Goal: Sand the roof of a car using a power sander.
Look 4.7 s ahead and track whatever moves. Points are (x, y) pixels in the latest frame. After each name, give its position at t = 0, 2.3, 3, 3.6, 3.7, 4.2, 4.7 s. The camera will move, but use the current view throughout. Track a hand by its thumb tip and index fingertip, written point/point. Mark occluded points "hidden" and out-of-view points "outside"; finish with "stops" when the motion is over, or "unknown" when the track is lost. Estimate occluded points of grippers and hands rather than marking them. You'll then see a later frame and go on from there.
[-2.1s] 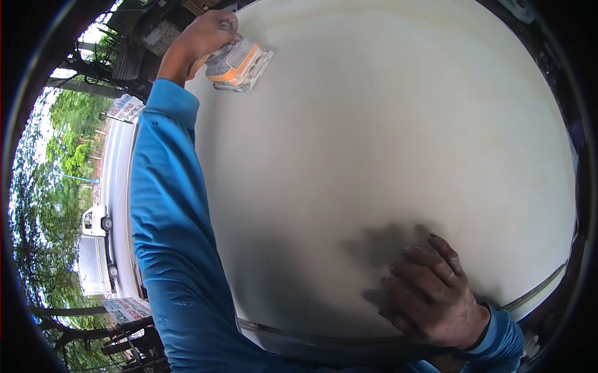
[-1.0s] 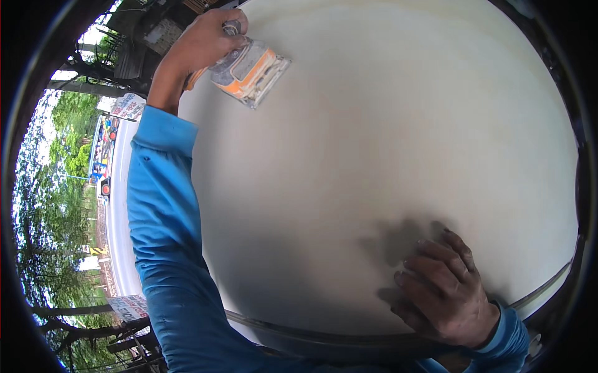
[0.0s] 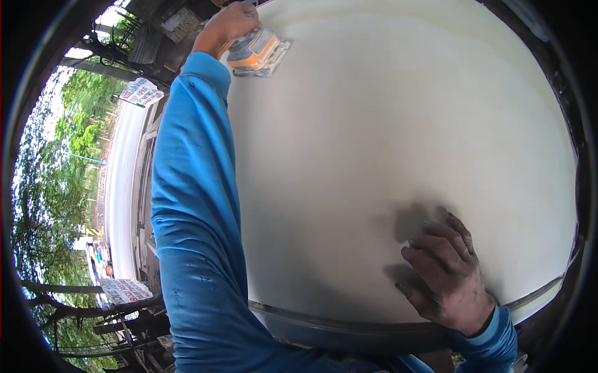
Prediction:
orange and gray corded power sander: (255, 50) (282, 274) (197, 124) (248, 149) (282, 217) (248, 111) (235, 49)
left hand: (257, 25)/(251, 22) (261, 248)/(254, 243) (188, 94)/(184, 91) (240, 113)/(232, 103) (272, 189)/(268, 176) (242, 79)/(236, 71) (234, 24)/(231, 24)
right hand: (405, 286)/(409, 255) (402, 205)/(411, 184) (413, 227)/(424, 206) (415, 229)/(422, 203) (419, 233)/(426, 206) (412, 249)/(420, 225) (406, 257)/(413, 229)

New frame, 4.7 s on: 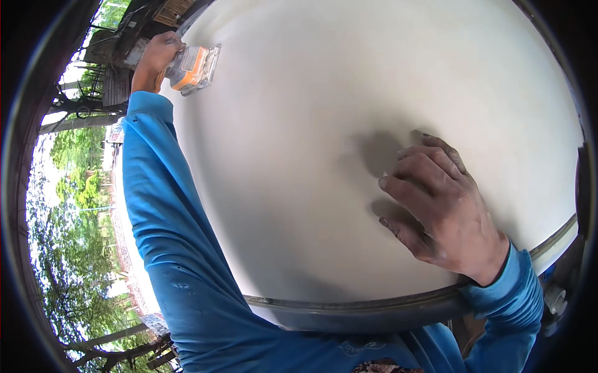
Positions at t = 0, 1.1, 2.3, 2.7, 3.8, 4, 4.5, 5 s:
orange and gray corded power sander: (192, 67) (218, 101) (291, 143) (287, 59) (408, 124) (443, 206) (314, 101) (372, 248)
left hand: (182, 45)/(180, 46) (202, 76)/(197, 70) (275, 118)/(268, 105) (259, 35)/(251, 33) (406, 88)/(400, 72) (465, 195)/(463, 180) (347, 68)/(325, 50) (247, 269)/(227, 252)
right hand: (397, 219)/(394, 189) (389, 215)/(396, 197) (417, 218)/(416, 199) (420, 199)/(418, 180) unknown

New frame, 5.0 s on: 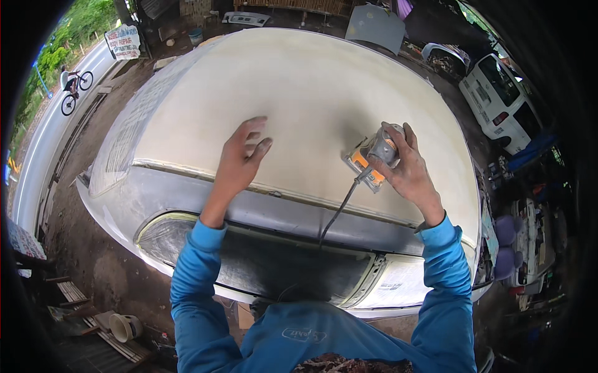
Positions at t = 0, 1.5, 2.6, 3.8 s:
orange and gray corded power sander: (374, 157) (314, 56) (224, 86) (185, 113)
left hand: (268, 140)/(265, 119) (200, 151)/(198, 141) (166, 117)/(165, 119) (180, 72)/(175, 63)
right hand: (375, 164)/(389, 127) (309, 34)/(304, 31) (214, 65)/(214, 64) (168, 96)/(169, 82)

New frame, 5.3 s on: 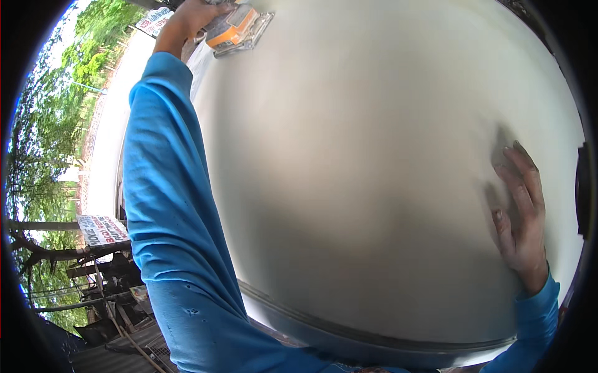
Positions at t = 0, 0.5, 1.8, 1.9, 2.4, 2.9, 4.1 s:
orange and gray corded power sander: (235, 28) (233, 33) (234, 31) (242, 21) (235, 39) (219, 84) (254, 6)
left hand: (233, 5)/outside (232, 14)/(224, 3) (235, 9)/outside outside (234, 16)/(227, 5) (208, 69)/(188, 49) outside
right hand: (501, 204)/(504, 165) (495, 200)/(499, 164) (485, 207)/(493, 172) (483, 213)/(490, 178) (481, 206)/(487, 173) (516, 154)/(520, 125) (509, 197)/(512, 159)

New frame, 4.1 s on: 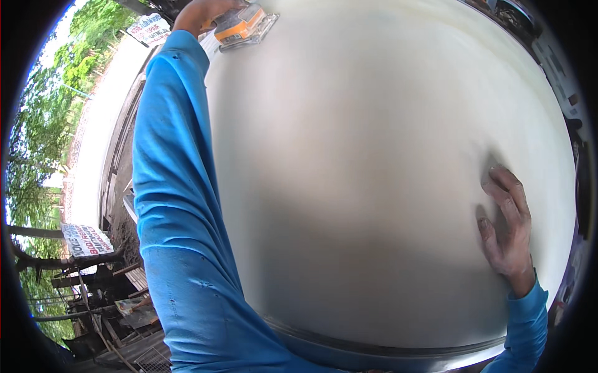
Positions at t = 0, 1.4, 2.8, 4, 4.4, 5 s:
orange and gray corded power sander: (242, 25) (197, 101) (190, 171) (249, 39) (206, 145) (196, 240)
left hand: (240, 5)/outside (193, 83)/(179, 61) (176, 160)/(155, 126) (254, 16)/(241, 7) (195, 128)/(173, 93) (186, 234)/(151, 193)
right hand: (486, 220)/(490, 184) (491, 193)/(492, 166) (500, 172)/(500, 148) (495, 195)/(497, 168) (489, 176)/(491, 152) (486, 180)/(492, 156)

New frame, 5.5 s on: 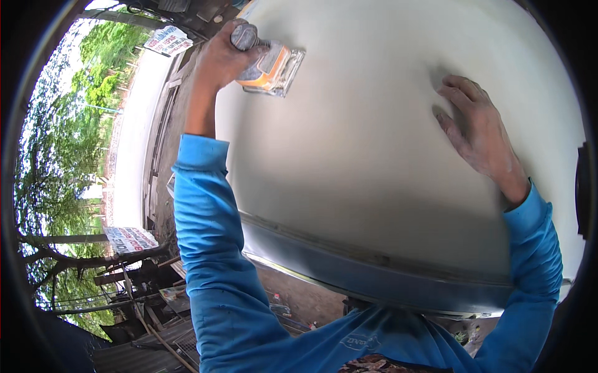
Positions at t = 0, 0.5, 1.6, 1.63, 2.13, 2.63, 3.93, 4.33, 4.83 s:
orange and gray corded power sander: (267, 64) (277, 11) (246, 203) (246, 201) (273, 60) (302, 15) (260, 125) (255, 179) (272, 133)
left hand: (261, 51)/(245, 27) outside (243, 199)/(213, 164) (242, 196)/(212, 161) (275, 43)/(253, 20) (298, 1)/outside (249, 116)/(232, 85) (245, 174)/(219, 138) (262, 124)/(241, 88)
right hand: (448, 115)/(447, 88) (443, 130)/(442, 101) (445, 111)/(443, 89) (445, 110)/(443, 89) (448, 114)/(447, 92) (453, 116)/(450, 96) (444, 116)/(443, 93) stops

